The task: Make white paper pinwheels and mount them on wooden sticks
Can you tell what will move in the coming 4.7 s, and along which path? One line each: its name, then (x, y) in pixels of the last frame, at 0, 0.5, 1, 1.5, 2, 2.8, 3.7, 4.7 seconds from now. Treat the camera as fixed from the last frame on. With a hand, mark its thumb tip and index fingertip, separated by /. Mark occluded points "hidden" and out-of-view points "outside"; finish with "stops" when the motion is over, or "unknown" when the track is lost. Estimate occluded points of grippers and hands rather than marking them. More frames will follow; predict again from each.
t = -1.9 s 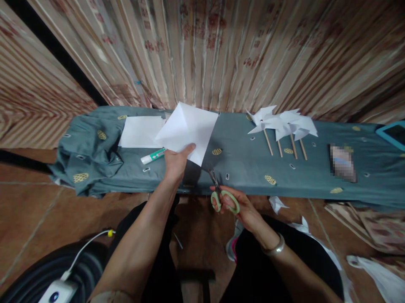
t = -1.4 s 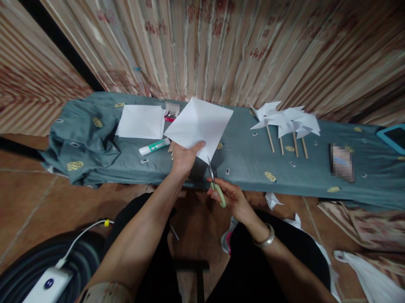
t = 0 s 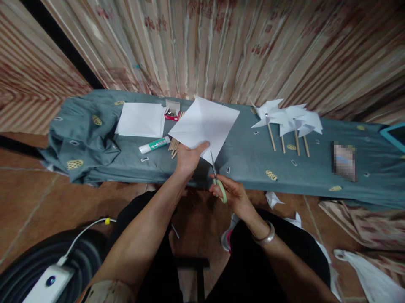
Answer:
creased white paper square: (205, 127) (204, 128) (203, 128) (209, 131) (212, 133) (216, 136) (217, 139) (216, 141)
left hand: (209, 143)/(203, 138) (209, 143)/(203, 138) (207, 144)/(201, 137) (211, 147)/(204, 139) (213, 149)/(207, 142) (213, 151)/(209, 146) (215, 154)/(210, 149) (216, 154)/(210, 150)
right hand: (213, 188)/(208, 176) (211, 188)/(208, 177) (212, 187)/(208, 176) (213, 185)/(210, 174) (215, 183)/(210, 174) (215, 181)/(212, 175) (215, 179)/(215, 171) (215, 179)/(216, 171)

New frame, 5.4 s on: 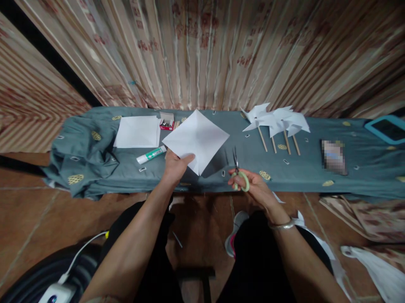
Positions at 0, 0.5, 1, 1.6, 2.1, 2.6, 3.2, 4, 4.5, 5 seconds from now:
creased white paper square: (196, 141) (217, 160) (222, 149) (196, 138) (197, 141) (199, 143) (198, 142) (197, 141) (201, 143) (202, 144)
scissors with pale green handles: (238, 172) (245, 160) (249, 158) (226, 180) (218, 186) (218, 186) (219, 187) (218, 185) stops
left hand: (196, 155)/(191, 148) (204, 167)/(202, 168) (211, 156)/(209, 153) (186, 142)/(181, 133) (188, 143)/(184, 134) (191, 144)/(186, 135) (190, 144)/(186, 136) (188, 144)/(184, 135) (192, 146)/(188, 137) (193, 147)/(188, 138)
right hand: (233, 178)/(228, 175) (233, 168)/(236, 162) (235, 160)/(241, 158) (221, 184)/(215, 180) (214, 196)/(209, 190) (213, 196)/(209, 190) (213, 197)/(209, 191) (213, 195)/(211, 191) (212, 195)/(210, 188) (213, 193)/(210, 187)

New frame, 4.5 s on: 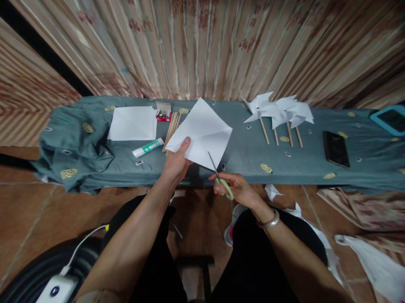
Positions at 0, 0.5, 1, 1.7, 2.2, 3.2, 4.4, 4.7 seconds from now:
creased white paper square: (200, 135) (201, 136) (203, 137) (207, 140) (207, 140) (206, 141) (217, 160) (218, 167)
scissors with pale green handles: (219, 178) (218, 177) (219, 176) (220, 176) (220, 176) (220, 175) (255, 149) (247, 157)
left hand: (190, 138)/(186, 129) (192, 139)/(186, 130) (193, 140)/(190, 131) (195, 142)/(192, 134) (196, 142)/(192, 134) (197, 141)/(191, 133) (209, 154)/(205, 151) (212, 159)/(208, 156)
right hand: (212, 188)/(210, 182) (212, 187)/(210, 181) (211, 186)/(210, 180) (211, 185)/(212, 180) (210, 184)/(211, 179) (210, 183)/(210, 180) (241, 159)/(243, 151) (235, 171)/(236, 161)

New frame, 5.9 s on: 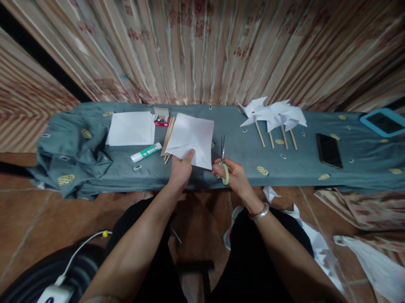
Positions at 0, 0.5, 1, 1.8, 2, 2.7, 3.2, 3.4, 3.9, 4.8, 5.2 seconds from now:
creased white paper square: (191, 141) (186, 137) (194, 141) (195, 142) (193, 141) (193, 141) (200, 144) (200, 144) (201, 145) (203, 146) (206, 148)
scissors with pale green handles: (223, 163) (217, 185) (218, 182) (218, 182) (217, 182) (217, 182) (217, 181) stops
left hand: (194, 150)/(188, 142) (192, 149)/(180, 136) (199, 153)/(188, 139) (199, 153)/(189, 140) (199, 153)/(189, 141) (198, 153)/(189, 142) (202, 157)/(194, 146) (202, 157)/(193, 146) (203, 158)/(195, 148) (205, 160)/(197, 148) (208, 162)/(199, 150)
right hand: (212, 167)/(214, 165) (210, 194)/(213, 196) (211, 188)/(212, 192) (211, 189)/(212, 192) (210, 191)/(212, 191) (210, 191)/(211, 191) (209, 190)/(212, 189) stops

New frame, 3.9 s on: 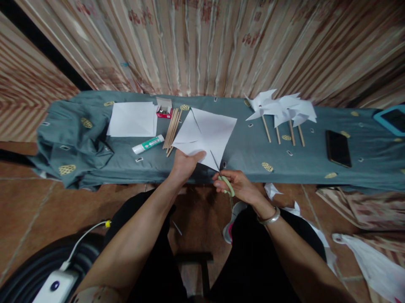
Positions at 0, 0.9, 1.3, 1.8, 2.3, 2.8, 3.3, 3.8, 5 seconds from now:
creased white paper square: (205, 138) (207, 139) (210, 141) (211, 142) (210, 142) (210, 142) (206, 140) (197, 139) (218, 141)
scissors with pale green handles: (221, 176) (222, 175) (224, 175) (224, 175) (224, 174) (223, 175) (222, 176) (248, 164) (247, 152)
left hand: (207, 151)/(199, 141) (209, 154)/(201, 141) (211, 156)/(203, 143) (211, 157)/(204, 144) (212, 158)/(203, 144) (211, 157)/(204, 147) (208, 153)/(198, 139) (203, 153)/(191, 136) (206, 144)/(209, 145)
right hand: (212, 185)/(214, 183) (213, 183)/(215, 182) (213, 182)/(214, 181) (213, 181)/(216, 183) (213, 183)/(217, 182) (212, 183)/(216, 182) (213, 184)/(215, 184) (240, 166)/(237, 169) (232, 152)/(235, 152)

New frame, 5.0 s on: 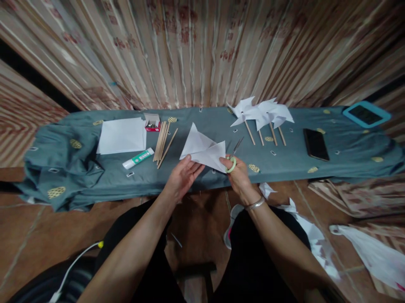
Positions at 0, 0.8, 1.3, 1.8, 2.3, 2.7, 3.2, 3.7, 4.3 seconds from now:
creased white paper square: (204, 150) (183, 147) (187, 146) (189, 147) (187, 147) (186, 146) (186, 146) (190, 149) (190, 149)
scissors with pale green handles: (232, 157) (216, 186) (212, 186) (212, 186) (211, 187) (210, 186) stops
left hand: (192, 155)/(196, 155) (174, 146)/(175, 141) (177, 148)/(178, 142) (179, 149)/(178, 142) (178, 149)/(178, 142) (177, 149)/(177, 142) (176, 149)/(177, 142) (180, 151)/(180, 144) (180, 151)/(180, 144)
right hand: (218, 159)/(222, 158) (211, 190)/(207, 192) (204, 193)/(205, 196) (205, 193)/(205, 197) (205, 195)/(205, 196) (204, 196)/(205, 195) (203, 198)/(206, 196) (204, 193)/(205, 194) (203, 193)/(204, 193)

